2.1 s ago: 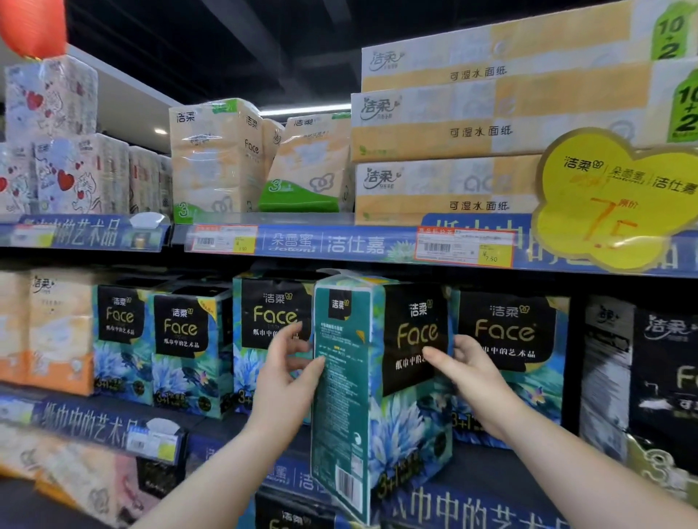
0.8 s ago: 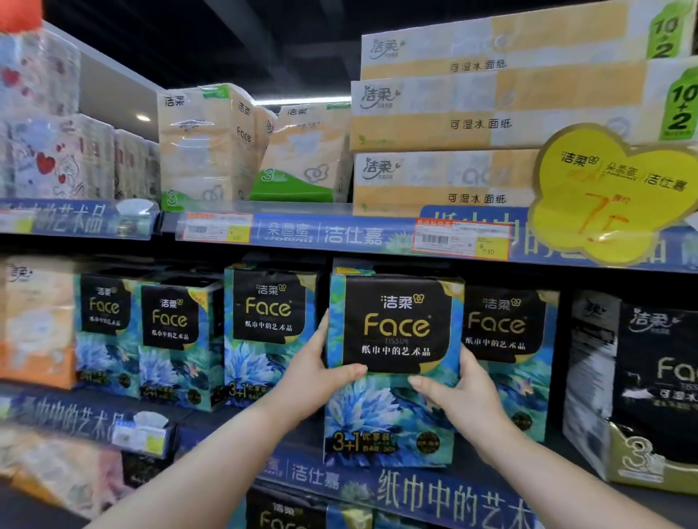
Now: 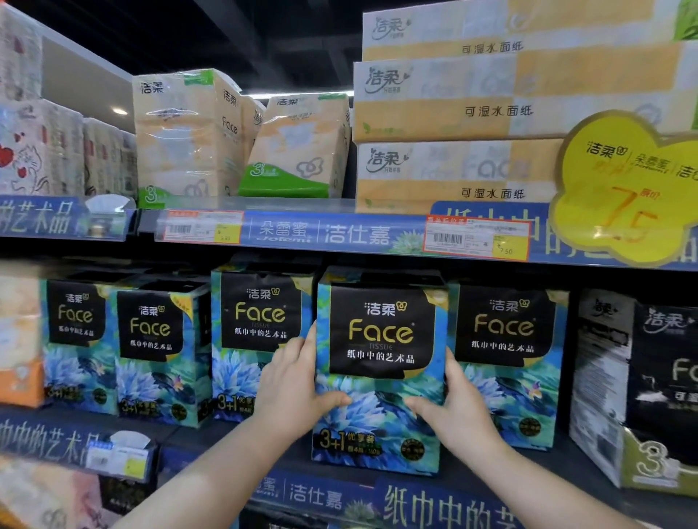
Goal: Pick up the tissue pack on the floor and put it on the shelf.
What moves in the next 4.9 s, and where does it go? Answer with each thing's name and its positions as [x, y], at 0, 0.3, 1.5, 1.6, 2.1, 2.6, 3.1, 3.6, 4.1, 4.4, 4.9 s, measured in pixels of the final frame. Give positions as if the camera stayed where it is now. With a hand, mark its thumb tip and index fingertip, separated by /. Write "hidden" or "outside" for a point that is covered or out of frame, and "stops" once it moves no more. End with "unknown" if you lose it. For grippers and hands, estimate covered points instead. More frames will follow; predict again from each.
left hand: [357, 384]/[315, 311] [357, 378]/[311, 308] [326, 327]/[311, 253] [312, 327]/[299, 251] [259, 322]/[251, 251] [245, 313]/[251, 257] [248, 314]/[249, 247] [277, 322]/[273, 256] [277, 350]/[273, 283] [256, 423]/[254, 343] outside
right hand: [403, 398]/[431, 335] [401, 388]/[433, 333] [390, 396]/[437, 332] [392, 387]/[445, 326] [319, 324]/[326, 274] [289, 314]/[307, 269] [290, 313]/[302, 252] [321, 332]/[329, 258] [346, 357]/[348, 285] [342, 415]/[339, 337] outside

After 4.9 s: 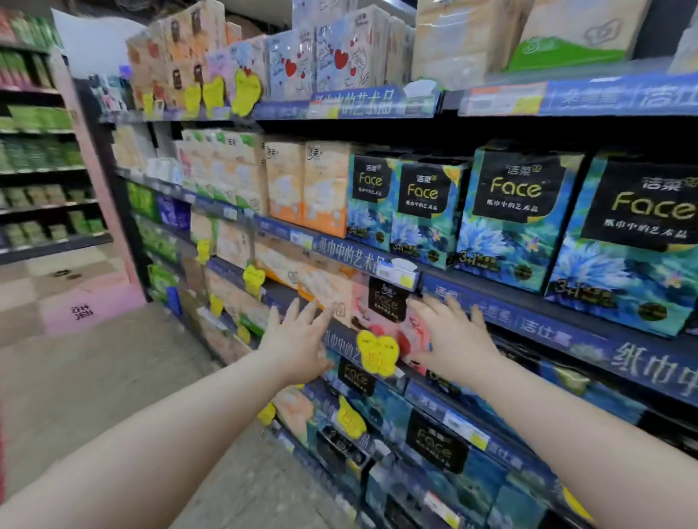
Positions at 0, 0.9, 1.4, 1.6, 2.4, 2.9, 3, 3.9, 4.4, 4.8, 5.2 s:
blue floral Face tissue pack: hidden [194, 437] [194, 437] [194, 437] [194, 437] [194, 437] [194, 437] [183, 417] [184, 360] [186, 337] [182, 348]
left hand: [337, 353]/[334, 300] [92, 389]/[89, 353] [98, 365]/[93, 345] [105, 362]/[99, 346] [126, 361]/[129, 354] [159, 405]/[156, 400] [163, 413]/[159, 408] [171, 411]/[172, 409] [171, 350]/[175, 347] [174, 324]/[181, 323] [175, 327]/[186, 327]
right hand: [405, 349]/[406, 292] [154, 365]/[158, 330] [156, 342]/[163, 324] [161, 339]/[168, 324] [164, 353]/[178, 346] [186, 398]/[199, 396] [188, 405]/[200, 404] [185, 416]/[195, 414] [183, 355]/[197, 355] [177, 332]/[189, 337] [165, 343]/[176, 353]

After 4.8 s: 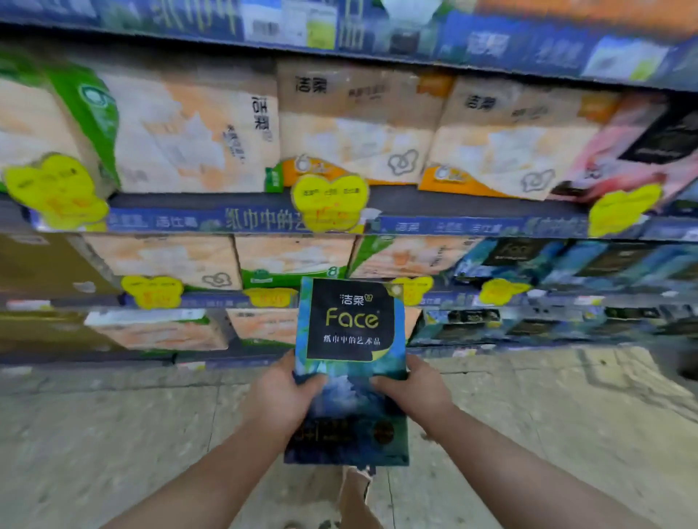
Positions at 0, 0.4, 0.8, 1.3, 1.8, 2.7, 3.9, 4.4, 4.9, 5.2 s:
blue floral Face tissue pack: [349, 369] [538, 401] outside outside outside outside outside outside outside outside
left hand: [324, 370]/[310, 357] [524, 384]/[501, 364] outside outside outside outside outside outside outside outside
right hand: [370, 378]/[383, 365] [577, 426]/[589, 418] outside outside outside outside outside outside outside outside

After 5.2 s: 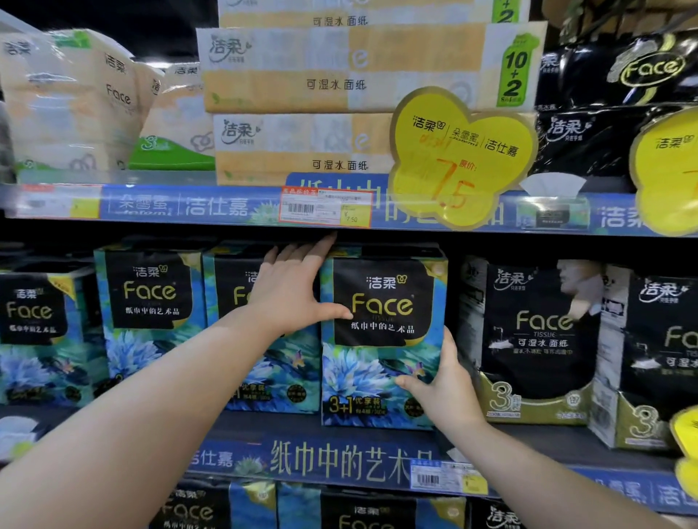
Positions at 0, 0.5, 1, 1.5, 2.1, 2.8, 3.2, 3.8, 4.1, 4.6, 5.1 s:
left hand: [354, 310]/[332, 226] [339, 302]/[330, 230] [336, 301]/[326, 233] [281, 336]/[262, 274] [140, 316]/[128, 257] [134, 296]/[140, 230] [124, 283]/[133, 235] [135, 294]/[130, 229] [179, 303]/[174, 228] [198, 301]/[196, 233] [199, 303]/[197, 236]
right hand: [396, 373]/[439, 315] [392, 367]/[433, 314] [389, 366]/[430, 314] [365, 321]/[363, 271] [186, 320]/[184, 284] [175, 298]/[194, 238] [171, 296]/[191, 248] [179, 296]/[189, 229] [248, 306]/[263, 235] [253, 304]/[267, 238] [255, 301]/[265, 244]

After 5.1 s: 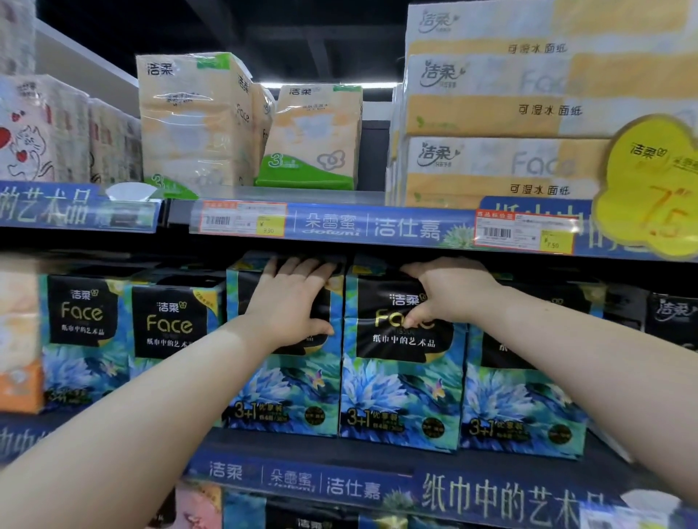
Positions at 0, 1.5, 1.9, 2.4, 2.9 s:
left hand: [339, 323]/[334, 254] [434, 313]/[421, 255] [435, 314]/[426, 243] [355, 303]/[332, 247] [346, 307]/[325, 249]
right hand: [402, 322]/[400, 263] [511, 324]/[500, 262] [508, 335]/[498, 267] [445, 317]/[427, 264] [425, 331]/[421, 261]

